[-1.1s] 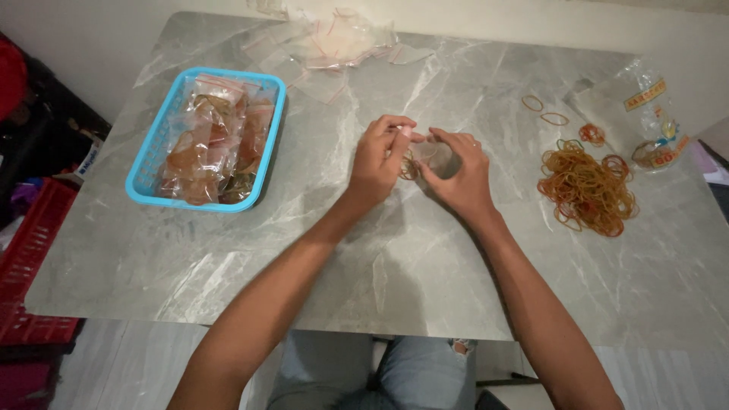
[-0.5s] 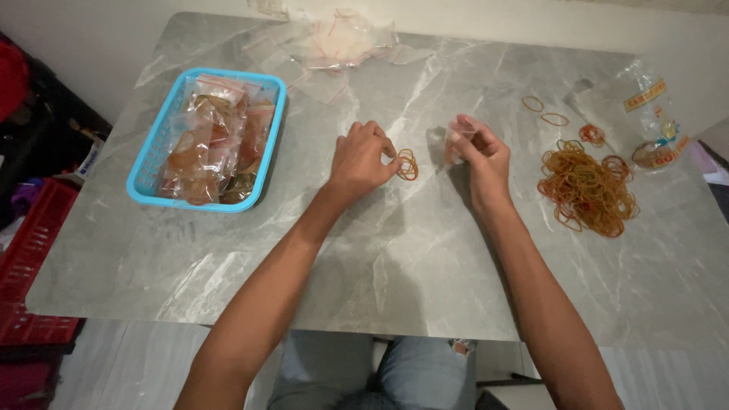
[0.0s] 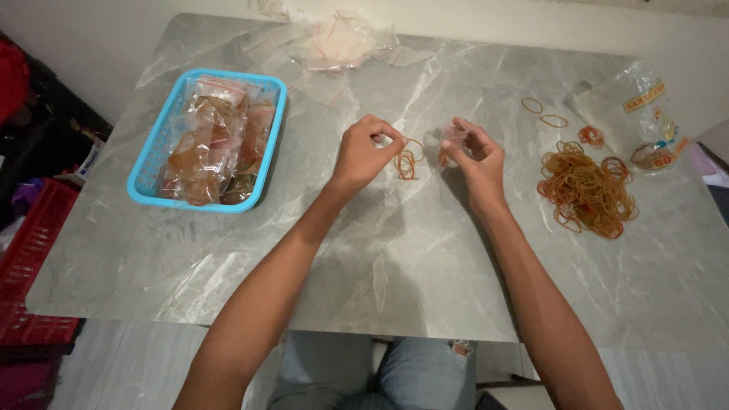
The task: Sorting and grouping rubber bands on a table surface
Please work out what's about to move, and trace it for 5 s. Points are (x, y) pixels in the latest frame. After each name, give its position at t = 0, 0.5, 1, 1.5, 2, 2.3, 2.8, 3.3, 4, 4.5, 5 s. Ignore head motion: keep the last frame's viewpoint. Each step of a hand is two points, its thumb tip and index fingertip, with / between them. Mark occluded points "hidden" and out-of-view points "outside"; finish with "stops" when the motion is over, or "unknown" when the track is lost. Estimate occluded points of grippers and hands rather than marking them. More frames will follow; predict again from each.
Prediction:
small clear zip bag: (453, 145) (438, 147) (432, 155) (429, 162) (432, 158) (433, 158) (433, 159) (427, 162) (444, 143) stops
yellow-brown rubber band: (411, 149) (411, 131) (421, 147) (424, 155) hidden hidden hidden hidden hidden hidden hidden
dark green rubber band: (403, 166) (403, 191) (403, 191) (403, 191) (403, 191) (403, 191) (403, 191) (403, 191) (403, 191) (407, 192) (408, 146)
left hand: (402, 142)/(401, 139) (401, 125)/(397, 125) (414, 146)/(412, 143) (421, 155)/(418, 153) (429, 150)/(425, 168) (428, 150)/(428, 161) (416, 151)/(416, 144) (415, 155)/(411, 151) (410, 182)/(414, 176) (416, 187)/(409, 184) (405, 141)/(401, 137)
right hand: (441, 144)/(455, 120) (426, 159)/(442, 123) (415, 167)/(428, 128) (411, 174)/(419, 136) (415, 169)/(424, 133) (417, 168)/(425, 133) (413, 166)/(423, 132) (411, 177)/(415, 138) (435, 149)/(450, 122) (432, 151)/(449, 124) (428, 151)/(447, 123)

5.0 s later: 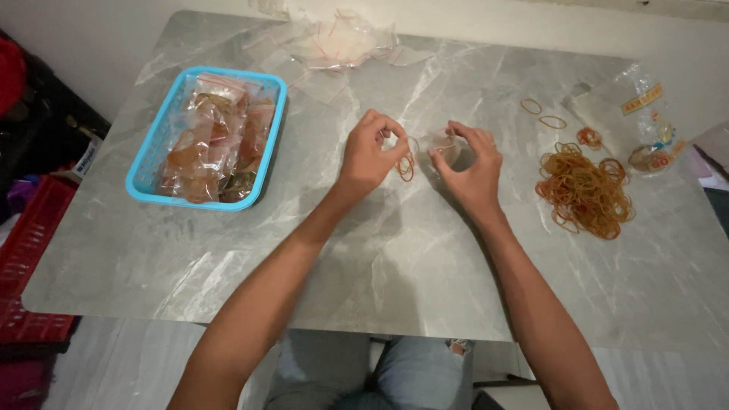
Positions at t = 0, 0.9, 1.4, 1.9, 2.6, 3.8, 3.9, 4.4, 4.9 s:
small clear zip bag: (441, 148) (432, 160) (432, 164) (434, 168) (453, 143) (448, 143) (445, 143) (431, 155) (430, 157)
dark green rubber band: (409, 147) (422, 153) (429, 159) hidden hidden hidden hidden hidden hidden
yellow rubber band: (404, 164) hidden hidden hidden (406, 161) (407, 153) (406, 150) (408, 136) (417, 140)
left hand: (406, 141)/(402, 138) (414, 154)/(413, 149) (422, 154)/(420, 153) (434, 160)/(411, 174) (404, 165)/(398, 159) (401, 147)/(397, 145) (403, 146)/(398, 143) (401, 133)/(397, 132) (407, 133)/(408, 137)
right hand: (428, 152)/(448, 124) (414, 172)/(427, 135) (415, 171)/(423, 137) (414, 173)/(417, 141) (436, 149)/(459, 120) (436, 150)/(456, 124) (434, 152)/(454, 123) (415, 164)/(429, 128) (409, 164)/(429, 133)

